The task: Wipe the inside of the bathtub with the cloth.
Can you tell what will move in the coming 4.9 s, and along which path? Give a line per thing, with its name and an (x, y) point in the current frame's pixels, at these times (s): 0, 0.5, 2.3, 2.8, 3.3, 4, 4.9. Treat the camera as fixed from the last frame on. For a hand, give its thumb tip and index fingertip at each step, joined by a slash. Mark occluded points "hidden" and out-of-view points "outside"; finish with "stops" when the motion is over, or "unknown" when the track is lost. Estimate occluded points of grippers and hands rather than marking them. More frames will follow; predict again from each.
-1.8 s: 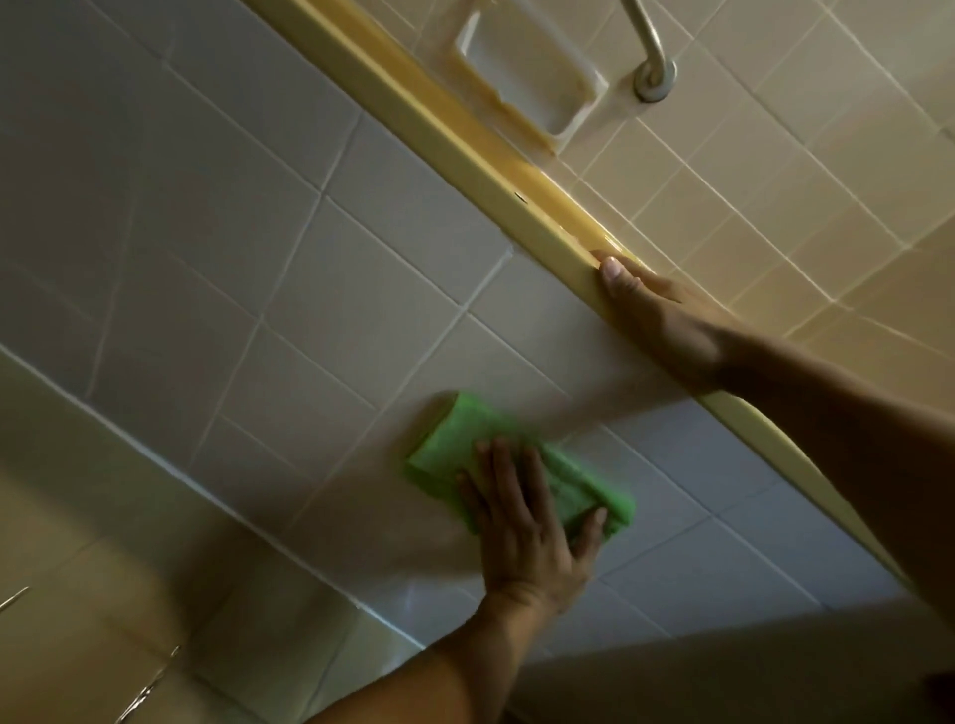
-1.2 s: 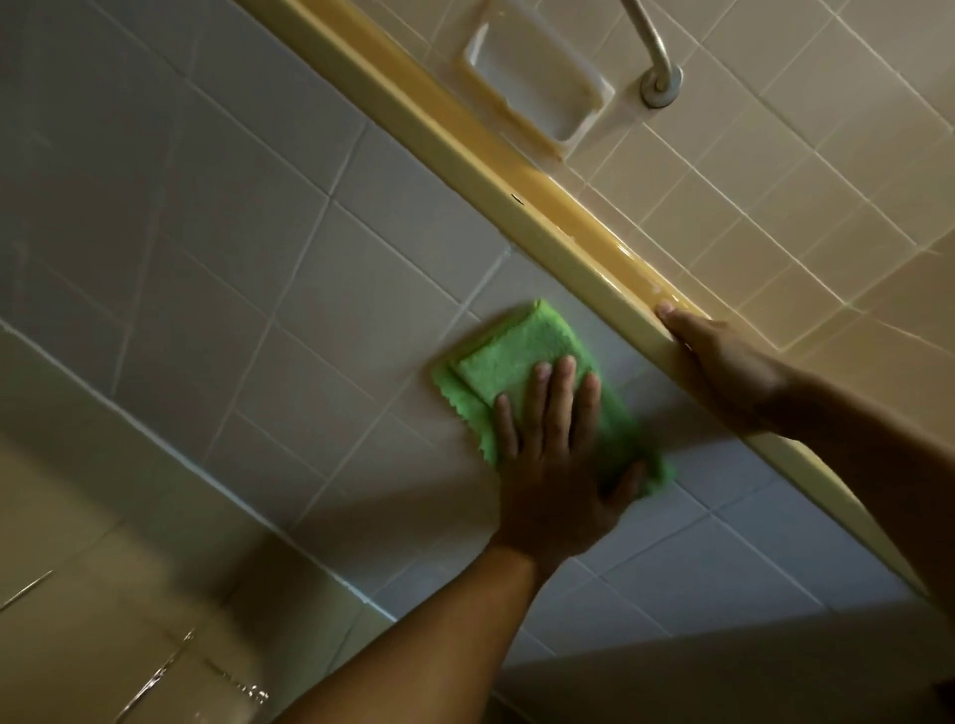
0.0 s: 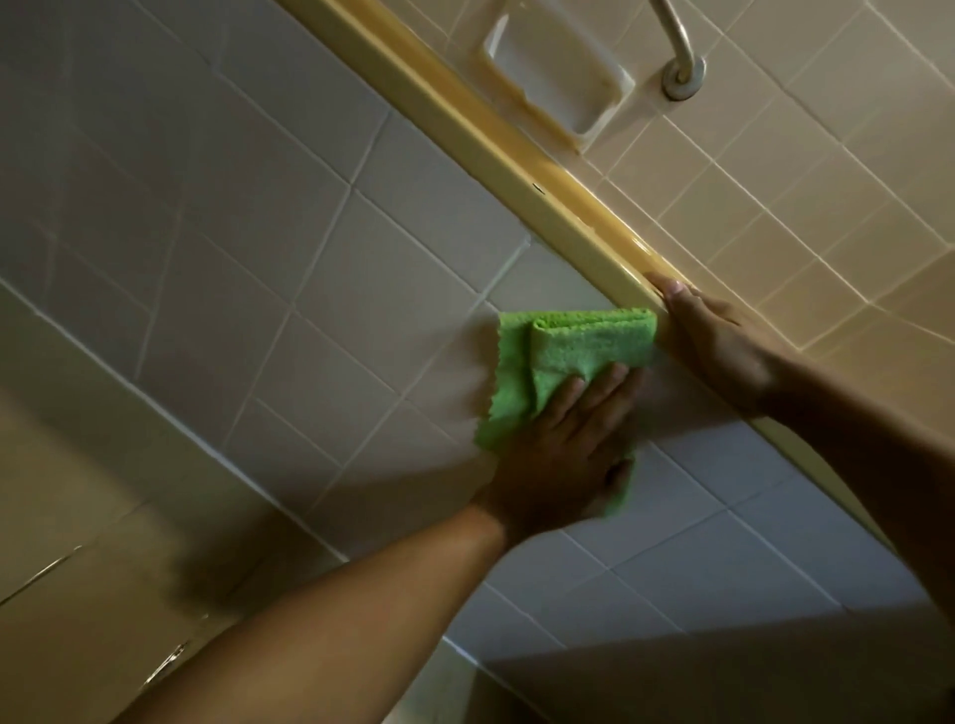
green cloth: (567, 397) (566, 408) hidden (389, 324) (281, 446) (327, 200) (249, 350)
left hand: (622, 446)/(627, 391) (645, 438)/(642, 369) unknown
right hand: (674, 274)/(618, 284) (684, 280)/(643, 278) unknown

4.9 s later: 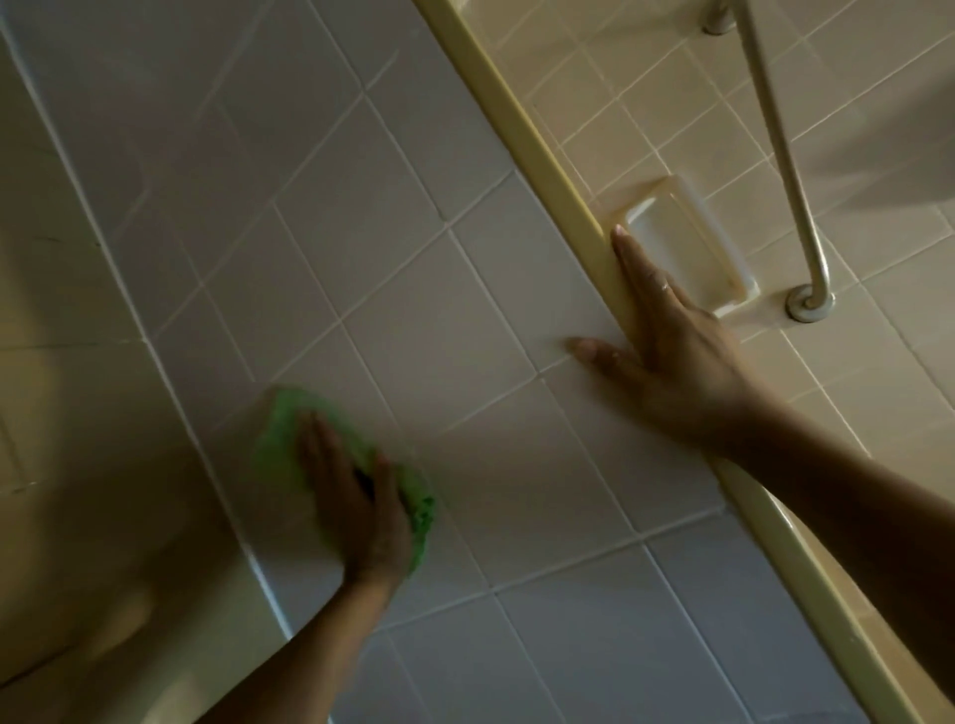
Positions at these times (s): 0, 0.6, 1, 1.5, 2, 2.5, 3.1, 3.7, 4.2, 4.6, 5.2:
green cloth: (346, 475) (476, 338) (539, 317) (337, 370) (238, 422) (337, 324) (421, 186) (418, 100) (345, 199) (199, 281) (205, 265)
left hand: (376, 453)/(318, 418) (527, 376)/(506, 291) (592, 341)/(590, 256) (373, 362)/(338, 308) (246, 387)/(205, 374) (376, 283)/(305, 253) (474, 227)/(439, 135) (455, 97)/(434, 23) (388, 209)/(369, 141) (211, 254)/(173, 232) (214, 214)/(165, 216)
right hand: (585, 346)/(626, 224) (638, 334)/(637, 260) (645, 316)/(634, 257) (611, 294)/(608, 223) (566, 244)/(573, 167) (547, 211)/(549, 133) (544, 162)/(533, 104) (552, 141)/(534, 102) (476, 47)/outside (438, 10)/outside (396, 21)/outside

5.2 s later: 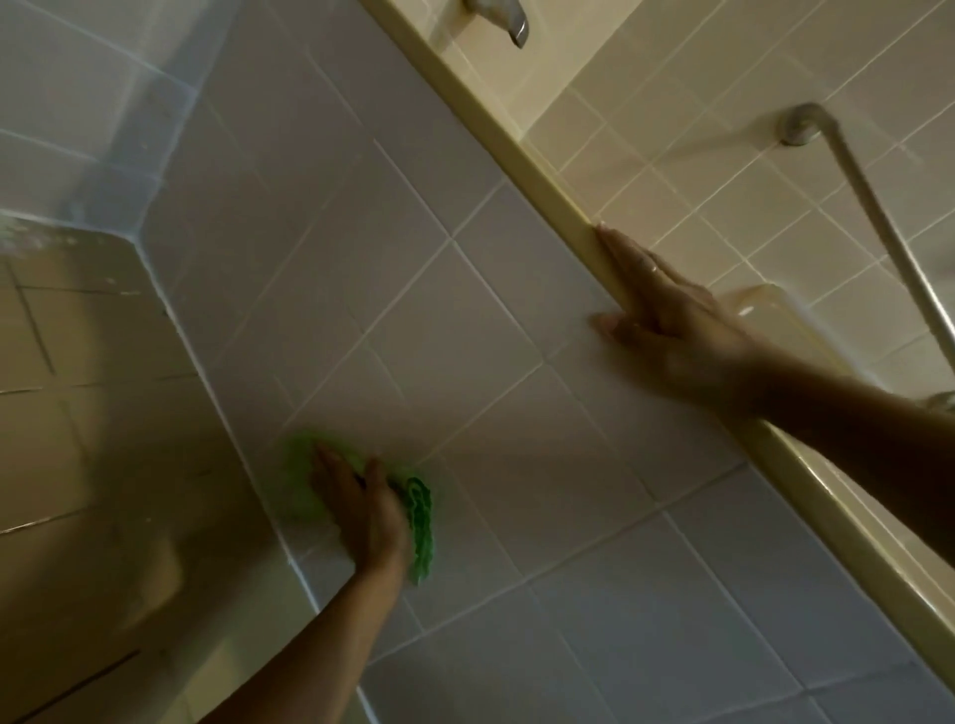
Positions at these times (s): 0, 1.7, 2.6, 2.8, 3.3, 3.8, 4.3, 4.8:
green cloth: (363, 502) (410, 389) (339, 359) (302, 405) (268, 429) (319, 340) (381, 230) (488, 219)
left hand: (372, 452)/(317, 449) (423, 371)/(377, 334) (355, 334)/(316, 299) (317, 372)/(275, 344) (272, 397)/(230, 385) unknown
right hand: (597, 313)/(605, 220) (578, 232)/(574, 182) (534, 191)/(528, 139) (507, 183)/(503, 119) (500, 166)/(498, 104) unknown

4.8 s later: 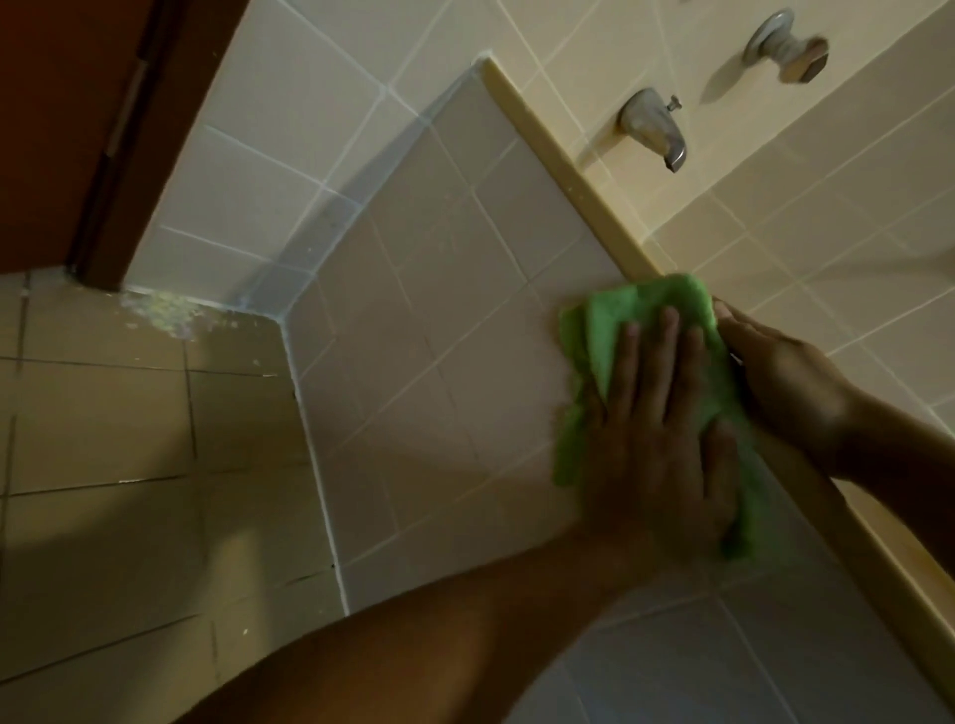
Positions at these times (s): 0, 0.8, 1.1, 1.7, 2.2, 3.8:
green cloth: (657, 406) (420, 405) (360, 458) (442, 384) (534, 265) hidden
left hand: (715, 415)/(683, 330) (442, 393)/(421, 347) (371, 433)/(341, 403) (475, 363)/(430, 325) (574, 275)/(561, 208) unknown
right hand: (702, 305)/(657, 300) (598, 270)/(613, 197) (582, 254)/(597, 178) (586, 244)/(592, 176) (608, 204)/(589, 181) unknown

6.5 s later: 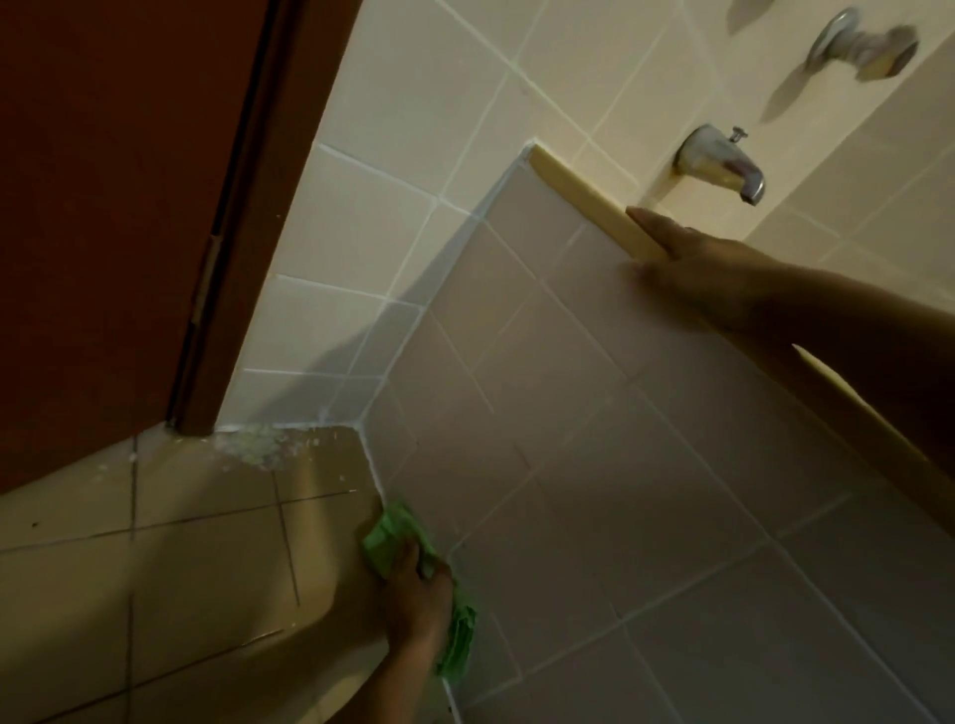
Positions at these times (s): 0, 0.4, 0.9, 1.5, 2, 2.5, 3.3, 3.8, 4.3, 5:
green cloth: (421, 585) (435, 604) (475, 618) (548, 549) (556, 505) outside hidden outside outside outside
left hand: (440, 565)/(418, 543) (447, 578)/(434, 567) (469, 556)/(466, 551) (523, 487)/(525, 449) (579, 408)/(570, 402) outside unknown
right hand: (625, 253)/(626, 198) (677, 307)/(672, 243) (715, 329)/(705, 262) (697, 506)/(714, 406) (615, 486)/(596, 471) outside unknown

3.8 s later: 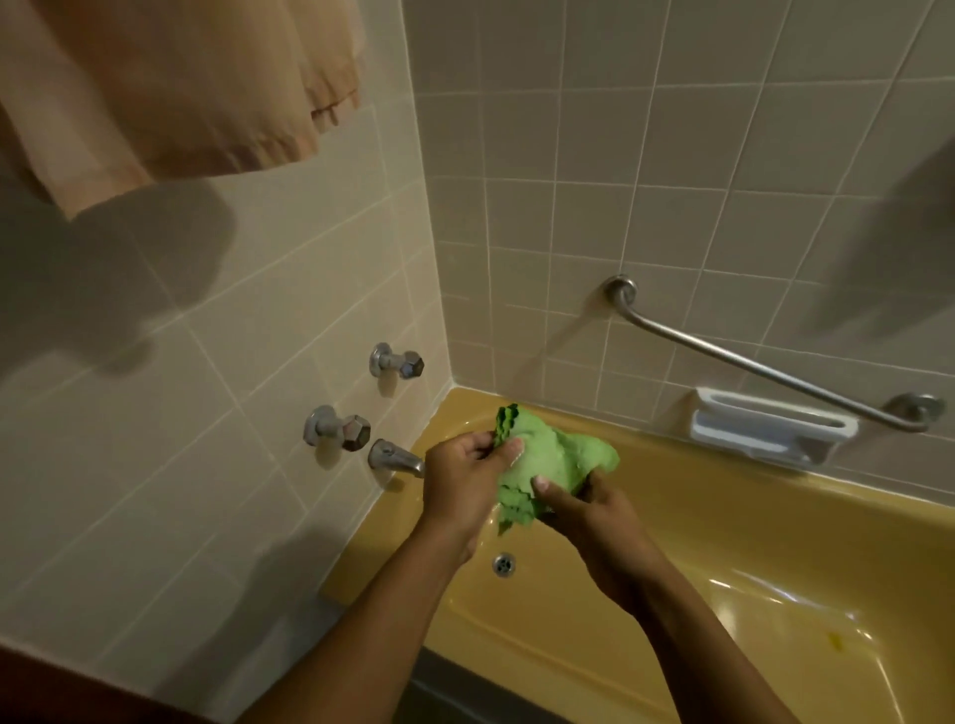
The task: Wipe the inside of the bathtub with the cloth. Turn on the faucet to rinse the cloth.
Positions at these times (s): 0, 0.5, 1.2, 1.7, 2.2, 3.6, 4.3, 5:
green cloth: (546, 466) (537, 433) (502, 399) (517, 443) (468, 460) (421, 467) (419, 466) (421, 479)
left hand: (518, 444)/(512, 441) (538, 395)/(536, 389) (504, 373)/(505, 370) (495, 420)/(495, 414) (464, 435)/(467, 432) (406, 454)/(410, 445) (406, 455)/(409, 444) (407, 469)/(410, 459)
right hand: (536, 480)/(538, 459) (558, 429)/(550, 431) (507, 395)/(507, 399) (548, 425)/(540, 429) (469, 449)/(469, 443) (396, 357)/(399, 364) (399, 355)/(402, 360) (400, 365)/(404, 358)

